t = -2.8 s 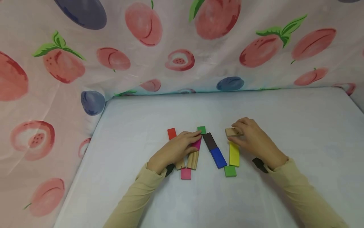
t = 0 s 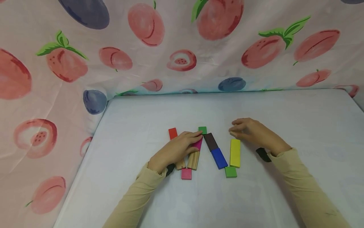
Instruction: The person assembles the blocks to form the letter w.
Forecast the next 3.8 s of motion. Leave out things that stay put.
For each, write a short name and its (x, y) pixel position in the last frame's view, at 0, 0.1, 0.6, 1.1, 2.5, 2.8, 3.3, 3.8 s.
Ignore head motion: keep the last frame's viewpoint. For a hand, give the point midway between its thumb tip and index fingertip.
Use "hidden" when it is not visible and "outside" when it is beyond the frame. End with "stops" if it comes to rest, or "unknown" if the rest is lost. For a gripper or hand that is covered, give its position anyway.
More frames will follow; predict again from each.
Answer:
right hand: (232, 134) (232, 134) (231, 138) (231, 141) (232, 143) stops

